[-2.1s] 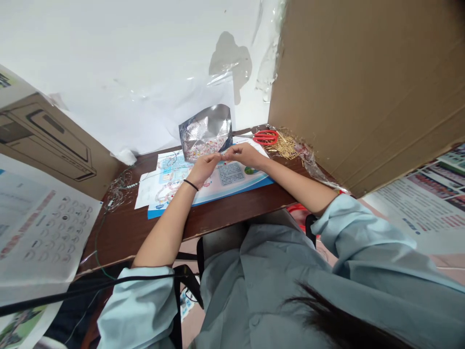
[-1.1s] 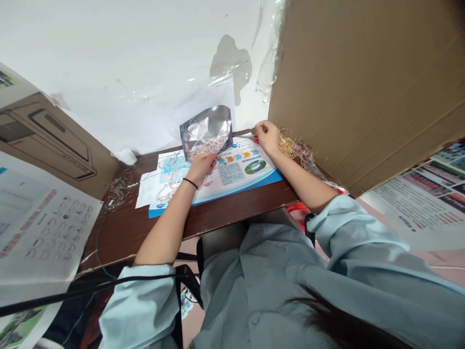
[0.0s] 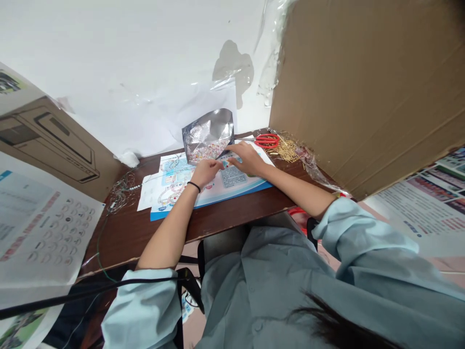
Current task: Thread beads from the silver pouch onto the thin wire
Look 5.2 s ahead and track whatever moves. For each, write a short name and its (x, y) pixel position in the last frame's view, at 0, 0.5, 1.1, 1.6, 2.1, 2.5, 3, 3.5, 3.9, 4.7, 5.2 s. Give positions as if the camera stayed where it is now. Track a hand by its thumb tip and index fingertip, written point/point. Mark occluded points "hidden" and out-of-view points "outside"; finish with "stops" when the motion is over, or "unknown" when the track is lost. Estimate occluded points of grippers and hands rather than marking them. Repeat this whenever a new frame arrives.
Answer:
left hand: (222, 163)/(223, 172) (224, 167)/(223, 178) (207, 161)/(210, 164) (206, 162)/(209, 164) (206, 162)/(211, 163) (205, 164)/(208, 164) (221, 158)/(219, 159) (225, 160)/(224, 157) stops
right hand: (229, 159)/(224, 151) (227, 171)/(222, 168) (231, 165)/(230, 167) (231, 163)/(231, 166) (230, 165)/(231, 168) (230, 166)/(229, 169) (231, 162)/(230, 165) (232, 156)/(229, 159) stops

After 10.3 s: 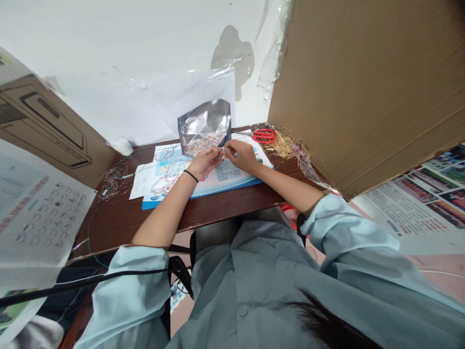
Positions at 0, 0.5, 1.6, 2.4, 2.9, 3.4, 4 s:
thin beading wire: (222, 148) (222, 148) (216, 144) (217, 136) (216, 137) (218, 144) (211, 137)
left hand: (221, 149)/(220, 151) (222, 149)/(221, 152) (194, 133)/(195, 139) (195, 128)/(197, 134) (186, 130)/(188, 135) unknown
right hand: (227, 149)/(226, 153) (224, 150)/(224, 153) (227, 148)/(226, 150) (231, 142)/(229, 145) (230, 143)/(229, 146) (227, 148)/(227, 151) (236, 142)/(235, 143)

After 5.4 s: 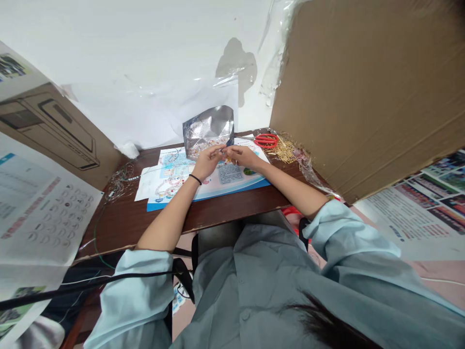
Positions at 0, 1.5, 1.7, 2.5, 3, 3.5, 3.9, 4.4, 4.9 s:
left hand: (223, 154)/(227, 148) (221, 153)/(222, 144) (222, 153)/(223, 145) (200, 159)/(206, 162) (207, 155)/(209, 158) (206, 157)/(208, 161) (205, 158)/(208, 161) (218, 149)/(217, 150) (223, 153)/(219, 152)
right hand: (225, 152)/(225, 159) (224, 157)/(215, 155) (220, 161)/(215, 162) (233, 151)/(231, 154) (232, 152)/(230, 156) (230, 155)/(226, 158) (231, 155)/(225, 156) (227, 154)/(224, 160) (226, 152)/(224, 157)

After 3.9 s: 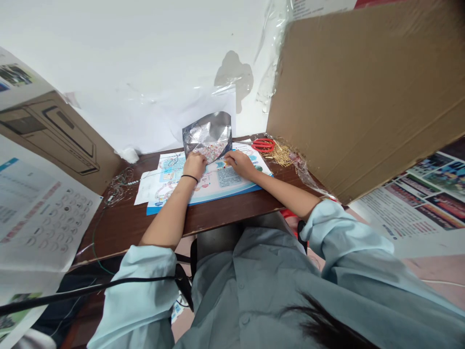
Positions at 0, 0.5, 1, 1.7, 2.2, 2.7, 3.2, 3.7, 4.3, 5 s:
left hand: (204, 162)/(207, 165) (217, 153)/(216, 154) (222, 157)/(218, 156) (223, 154)/(223, 160) (225, 154)/(224, 162) (224, 155)/(223, 164) (221, 156)/(221, 164) (199, 141)/(198, 150) (226, 163)/(220, 171) (227, 163)/(225, 168)
right hand: (230, 159)/(224, 160) (226, 158)/(223, 163) (225, 156)/(223, 161) (228, 155)/(225, 160) (226, 156)/(224, 161) (225, 160)/(221, 161) (224, 162)/(223, 162) (231, 158)/(230, 160) (240, 144)/(240, 145) (228, 164)/(226, 164)

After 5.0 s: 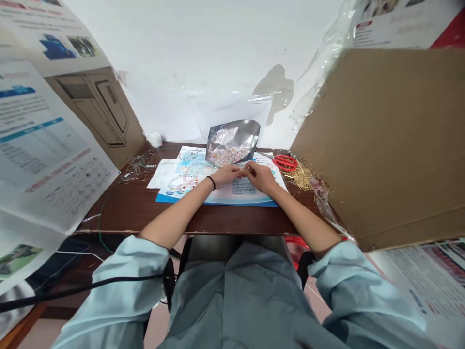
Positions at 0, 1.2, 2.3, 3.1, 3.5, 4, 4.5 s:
thin beading wire: (244, 169) (243, 152) (245, 166) (247, 155) (241, 160) (244, 160) (242, 165)
left hand: (246, 171)/(243, 175) (199, 131)/(201, 144) (247, 166)/(243, 177) (235, 160)/(241, 152) (242, 164)/(229, 137) (217, 158)/(222, 159) (215, 163)/(219, 165)
right hand: (246, 172)/(244, 171) (273, 161)/(270, 160) (242, 166)/(240, 174) (253, 160)/(251, 164) (243, 160)/(238, 159) (249, 161)/(245, 162) (245, 167)/(242, 164)

